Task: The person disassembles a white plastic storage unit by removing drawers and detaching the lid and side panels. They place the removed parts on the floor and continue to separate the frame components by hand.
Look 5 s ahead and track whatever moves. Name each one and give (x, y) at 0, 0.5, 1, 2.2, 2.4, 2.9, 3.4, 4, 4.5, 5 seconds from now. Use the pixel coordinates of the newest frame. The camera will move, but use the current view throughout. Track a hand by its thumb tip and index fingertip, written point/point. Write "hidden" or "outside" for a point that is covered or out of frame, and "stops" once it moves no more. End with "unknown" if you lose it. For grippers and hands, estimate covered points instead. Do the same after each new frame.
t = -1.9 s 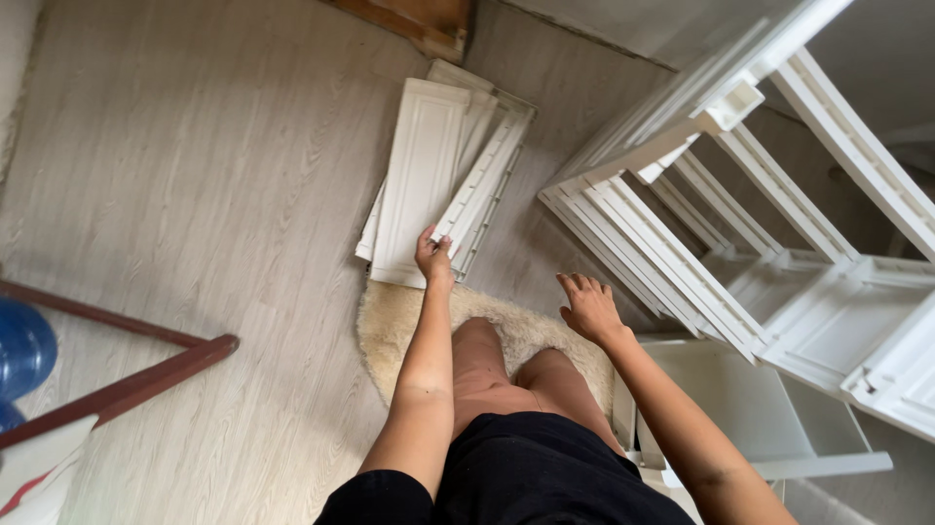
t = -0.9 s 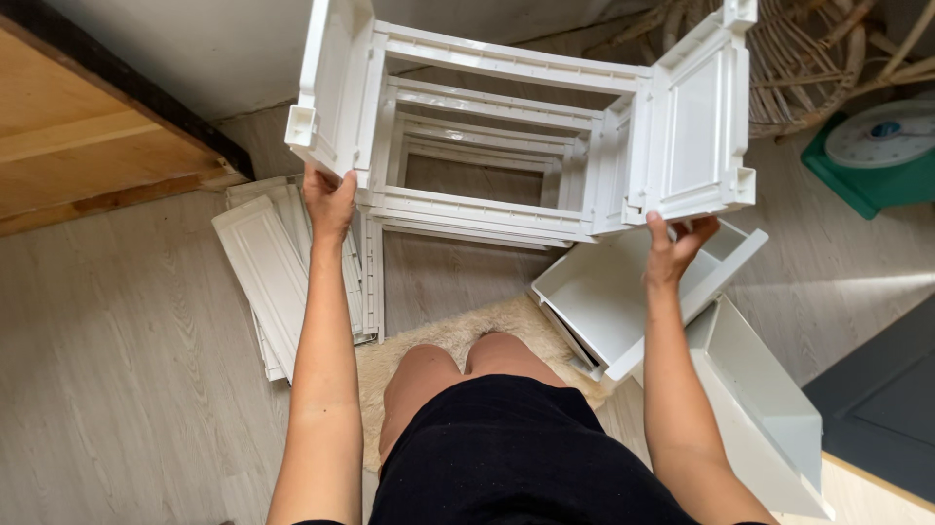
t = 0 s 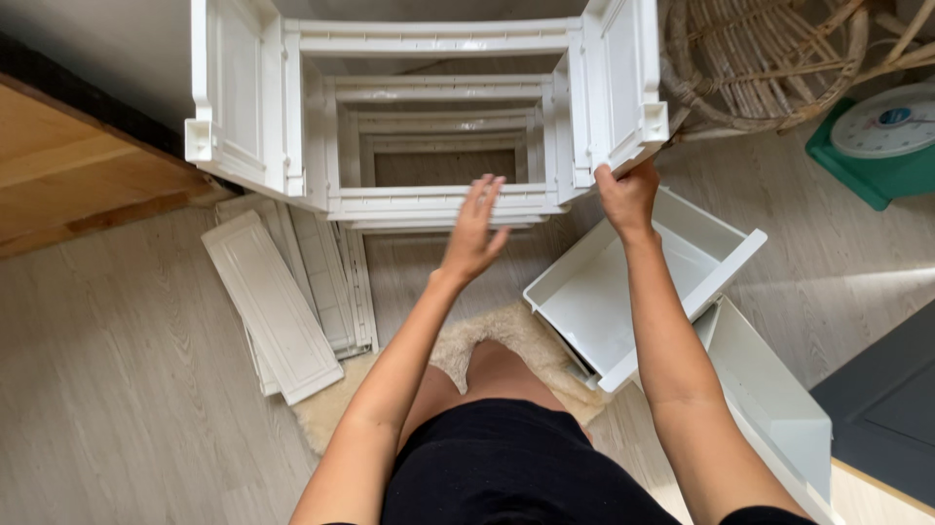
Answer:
white plastic side panel: (625, 85) (644, 69) (641, 66) (667, 75) (656, 112) (553, 107) (553, 107) (553, 107) (612, 109) (663, 47)
white plastic side panel: (245, 95) (245, 95) (245, 95) (245, 95) (245, 95) (228, 93) (206, 87) (110, 139) (257, 200) (342, 258)
white plastic crossbar: (435, 36) (435, 36) (435, 36) (435, 36) (435, 36) (435, 36) (435, 36) (435, 36) (445, 94) (463, 62)
left hand: (506, 229)/(498, 181) (598, 201)/(591, 165) (593, 208)/(588, 162) (506, 226)/(500, 202) (352, 231)/(345, 230) (348, 185)/(340, 175) (353, 193)/(326, 153) (305, 164)/(318, 144) (300, 164)/(304, 148) (256, 200)/(250, 171)
right hand: (603, 162)/(618, 145) (618, 164)/(628, 146) (618, 160)/(632, 137) (648, 161)/(679, 139) (611, 210)/(661, 185) (295, 183)/(316, 137) (303, 123)/(311, 123) (268, 181)/(251, 142) (561, 100)/(581, 62) (719, 45)/(704, 33)

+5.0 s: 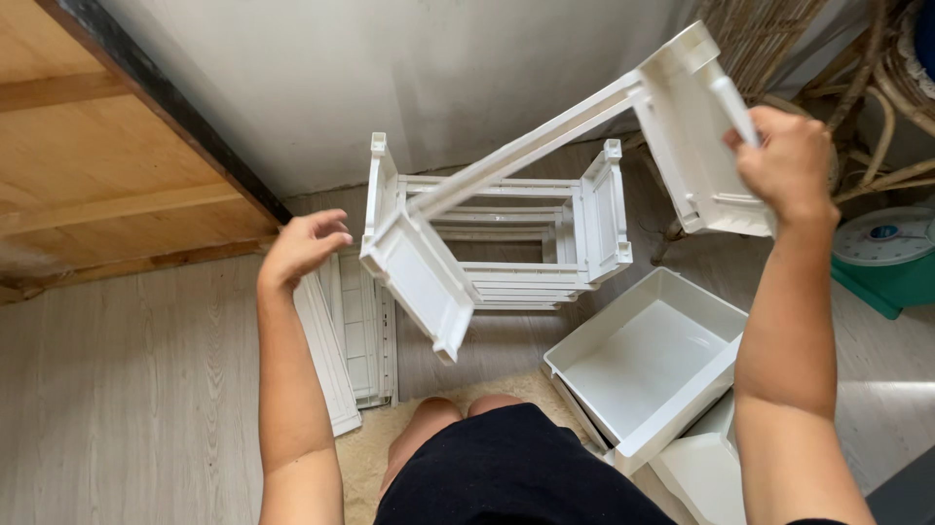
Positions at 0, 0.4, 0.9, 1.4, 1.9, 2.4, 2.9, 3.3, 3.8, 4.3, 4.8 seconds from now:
white plastic side panel: (704, 139) (549, 234) (529, 307) (498, 314) (443, 244) (442, 223) (441, 217) (447, 223) (445, 214) (451, 211) (456, 207)
white plastic side panel: (421, 284) (444, 406) (275, 361) (214, 393) (176, 323) (273, 341) (282, 333) (297, 342) (273, 332) (287, 332) (332, 349)
white plastic crossbar: (529, 146) (448, 292) (399, 319) (347, 354) (325, 331) (388, 357) (394, 355) (405, 357) (386, 355) (387, 350) (428, 337)
left hand: (351, 233)/(346, 211) (494, 217)/(499, 197) (506, 292)/(496, 278) (473, 302)/(473, 289) (462, 292)/(457, 273) (480, 314)/(483, 310) (484, 322)/(494, 307) (492, 319)/(498, 318) (501, 324)/(482, 319) (496, 317)/(506, 309) (504, 313)/(489, 275)
right hand: (746, 147)/(732, 137) (628, 259)/(613, 241) (531, 304)/(505, 250) (514, 316)/(476, 283) (497, 321)/(474, 272) (494, 328)/(516, 305) (494, 329)/(520, 306) (506, 324)/(512, 307) (507, 324)/(512, 308) (511, 323)/(517, 303) (507, 290)/(516, 265)

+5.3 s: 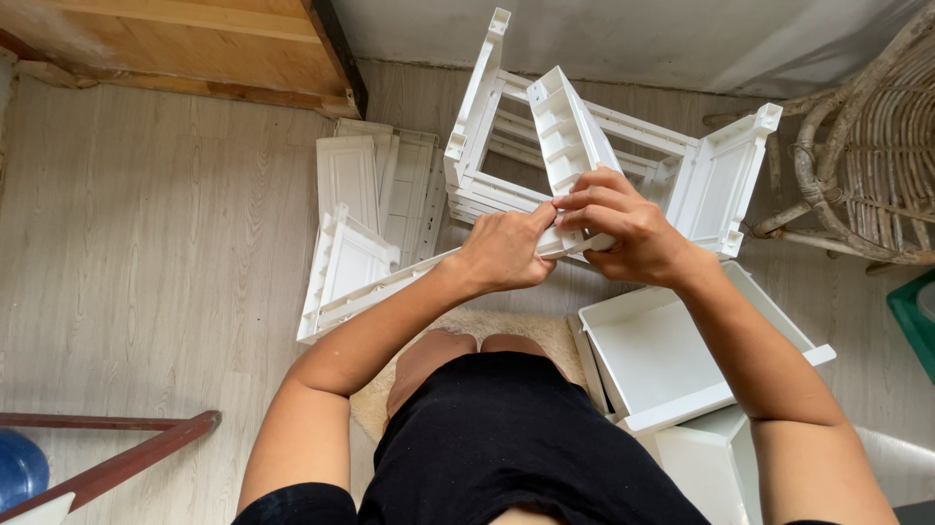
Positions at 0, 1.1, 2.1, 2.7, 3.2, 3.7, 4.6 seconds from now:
white plastic side panel: (577, 143) (590, 168) (805, 205) (767, 224) (772, 201) (543, 242) (499, 247)
white plastic side panel: (348, 270) (301, 269) (536, 284) (587, 244) (576, 141) (433, 269) (394, 199)
white plastic crossbar: (424, 274) (404, 277) (536, 202) (553, 197) (539, 181) (368, 300) (317, 275)
left hand: (546, 253)/(551, 213) (534, 262)/(547, 230) (552, 207)/(548, 186) (564, 203)/(564, 195) (548, 179)/(549, 168) (342, 285)/(331, 273) (289, 282)/(263, 269)
right hand: (592, 247)/(565, 227) (585, 257)/(558, 238) (898, 256)/outside (758, 294)/(760, 270) (796, 264)/(791, 239) (589, 280)/(594, 271) (514, 303)/(542, 283)

